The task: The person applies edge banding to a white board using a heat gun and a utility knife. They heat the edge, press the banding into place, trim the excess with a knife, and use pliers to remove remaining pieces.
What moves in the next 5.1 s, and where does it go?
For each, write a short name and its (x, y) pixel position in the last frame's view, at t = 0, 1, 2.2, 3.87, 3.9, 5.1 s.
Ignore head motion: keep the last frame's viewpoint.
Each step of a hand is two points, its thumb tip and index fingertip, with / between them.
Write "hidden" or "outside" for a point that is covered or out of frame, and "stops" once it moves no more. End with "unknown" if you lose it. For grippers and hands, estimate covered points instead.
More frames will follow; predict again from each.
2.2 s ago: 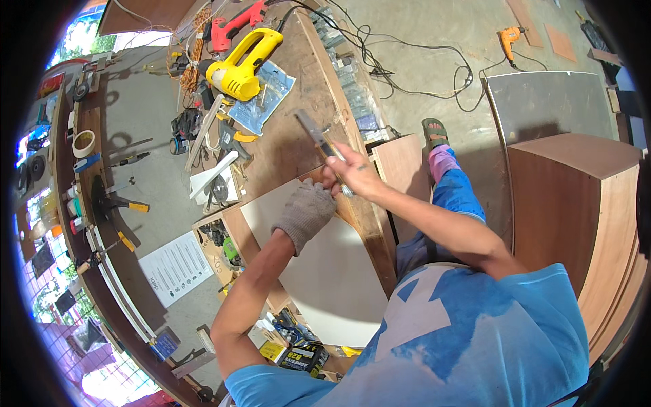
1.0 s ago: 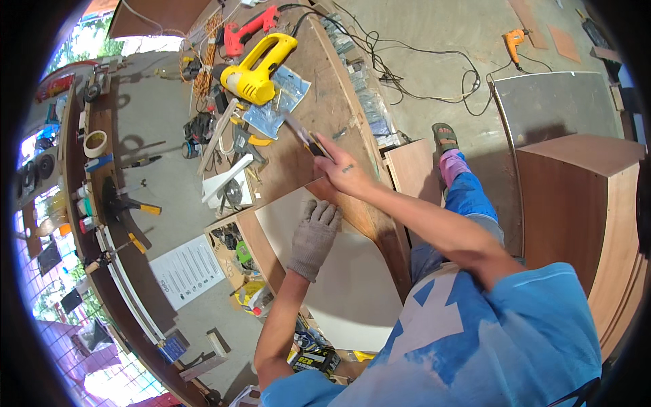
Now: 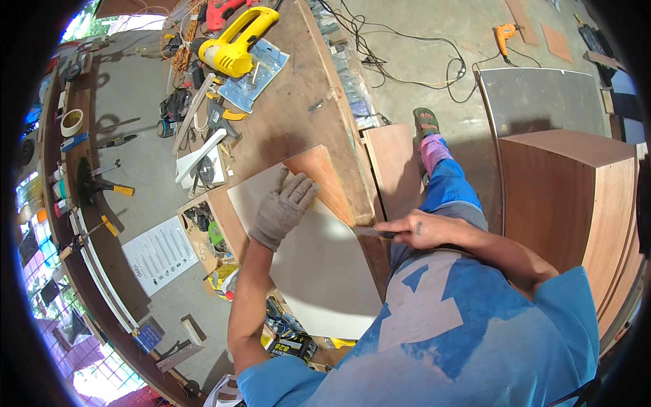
knife with pale handle: (378, 233) (279, 105) (375, 209) (384, 217) (388, 221) (255, 131)
white laminated plywood board: (310, 252) (308, 238) (312, 238) (316, 243) (318, 244) (305, 245)
left hand: (302, 202)/(313, 187) (321, 182)/(319, 180) (314, 185)/(324, 176) (302, 162)/(274, 158) (302, 161)/(274, 158) (305, 172)/(294, 175)
right hand: (399, 242)/(378, 227) (288, 123)/(283, 94) (397, 214)/(385, 206) (401, 218)/(384, 209) (412, 224)/(395, 216) (293, 116)/(267, 120)

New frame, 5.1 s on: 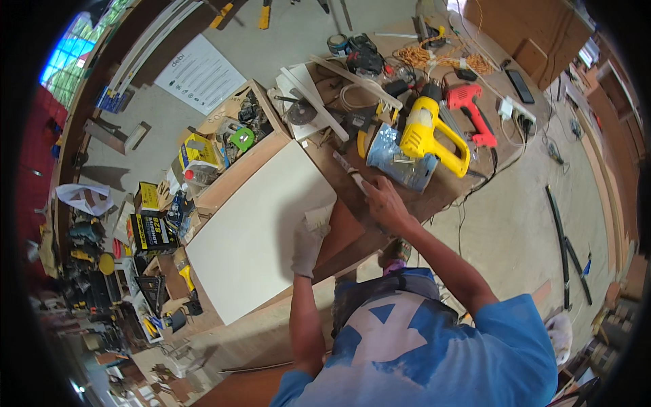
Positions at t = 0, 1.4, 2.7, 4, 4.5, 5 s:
left hand: (327, 226)/(320, 213) (337, 235)/(328, 228) (340, 252)/(322, 240) (339, 261)/(333, 252) (329, 271)/(324, 262) (338, 265)/(329, 253)
right hand: (371, 201)/(363, 180) (429, 172)/(431, 151) (386, 211)/(380, 204) (366, 239)/(367, 234) (449, 138)/(444, 135) (480, 126)/(482, 117)

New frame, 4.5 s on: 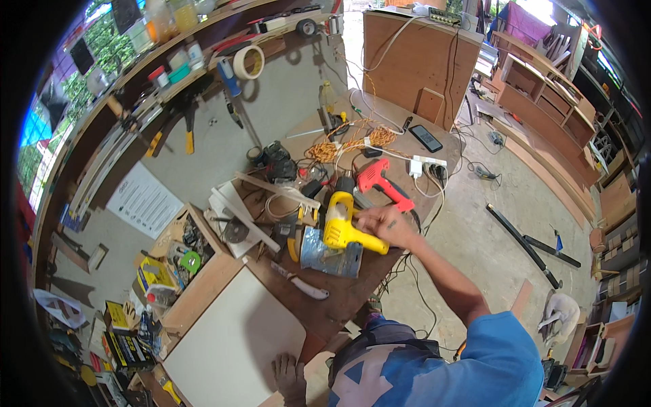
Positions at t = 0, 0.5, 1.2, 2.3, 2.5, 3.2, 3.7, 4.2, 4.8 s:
white laminated plywood board: (236, 346) (234, 346) (237, 349) (236, 350) (236, 351) (233, 354) (233, 354) (233, 362) (236, 352)
left hand: (300, 365)/(292, 359) (305, 358)/(293, 350) (304, 359)/(288, 353) (306, 345)/(308, 345) (301, 345)/(296, 364) (302, 340)/(299, 351) (296, 363)/(294, 364) (259, 397)/(261, 404) (236, 406)/outside
right hand: (364, 223)/(359, 222) (396, 195)/(396, 185) (343, 188)/(347, 182) (337, 281)/(320, 277) (343, 309)/(329, 309) (335, 339)/(317, 339) (332, 354)/(309, 349) (342, 351)/(314, 330) (329, 355)/(323, 331)

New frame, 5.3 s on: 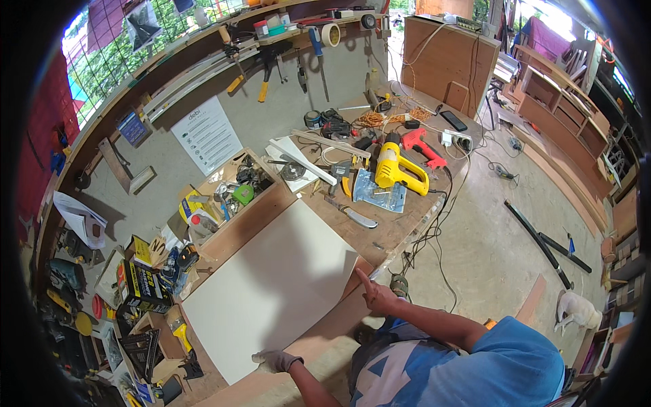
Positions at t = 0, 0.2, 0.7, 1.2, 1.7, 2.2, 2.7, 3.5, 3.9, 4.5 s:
grey and yellow bar clamp: (342, 170) (342, 170) (342, 170) (338, 175) (337, 151) (335, 135) (411, 233) (395, 278) (398, 277) (411, 289)
left hand: (256, 353)/(262, 357) (255, 355)/(262, 356) (250, 359)/(261, 362) (250, 364)/(260, 366) (252, 359)/(262, 360) (255, 363)/(258, 360) (256, 355)/(262, 357) (395, 298)/(382, 299) (391, 293)/(384, 290) (413, 271)/(413, 269)
right hand: (365, 296)/(361, 269) (377, 283)/(363, 268) (341, 185)/(343, 185) (336, 196)/(340, 191) (343, 157)/(343, 159) (363, 138)/(360, 145) (439, 245)/(428, 248) (418, 287)/(413, 290) (420, 289)/(418, 293) (434, 278)/(410, 295)

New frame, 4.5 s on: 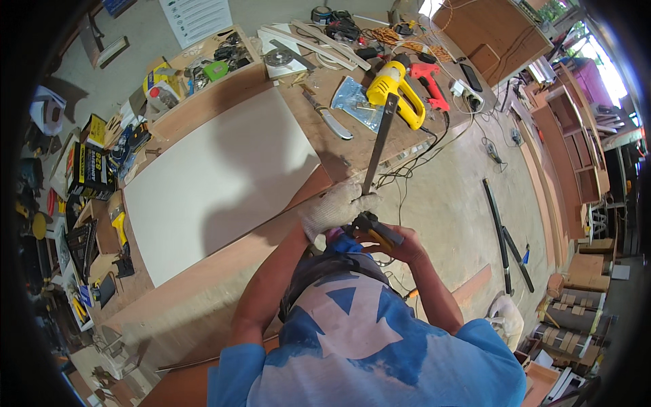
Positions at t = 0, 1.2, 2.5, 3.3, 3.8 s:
grey and yellow bar clamp: (368, 222) (370, 223) (375, 182) (369, 202) (371, 206)
left hand: (376, 202)/(376, 200) (336, 222)/(333, 222) (345, 197)/(343, 195) (348, 204)/(346, 199) (347, 211)/(340, 207)
right hand: (396, 219)/(363, 228) (386, 230)/(364, 239) (384, 182)/(369, 200) (372, 212)/(360, 220) (381, 218)/(361, 219)

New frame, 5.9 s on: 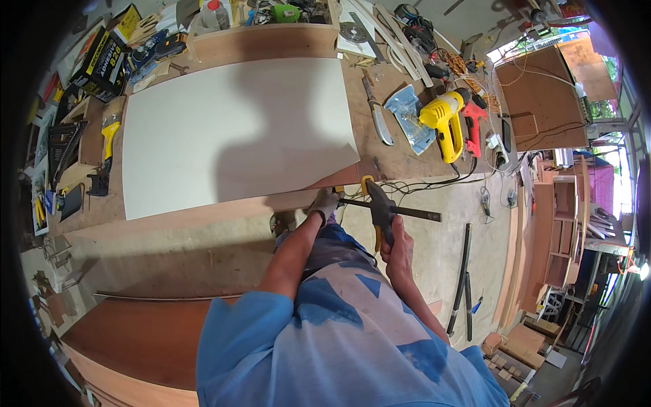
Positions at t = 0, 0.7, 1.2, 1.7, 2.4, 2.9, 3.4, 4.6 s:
grey and yellow bar clamp: (380, 208) (372, 198) (375, 199) (359, 201) (361, 198) (356, 194) (358, 196) (366, 180)
left hand: (345, 197)/(341, 192) (341, 197)/(341, 187) (336, 189)/(339, 188) (332, 189)/(335, 185) (331, 189)/(332, 182) (328, 194)/(330, 186) (332, 187)/(333, 183) (337, 182)/(338, 176)
right hand: (403, 219)/(387, 238) (387, 203)/(384, 219) (373, 227)/(384, 218) (354, 224)/(361, 213) (362, 211)/(357, 220) (367, 201)/(355, 223) (371, 205)/(354, 221) (389, 193)/(379, 186)

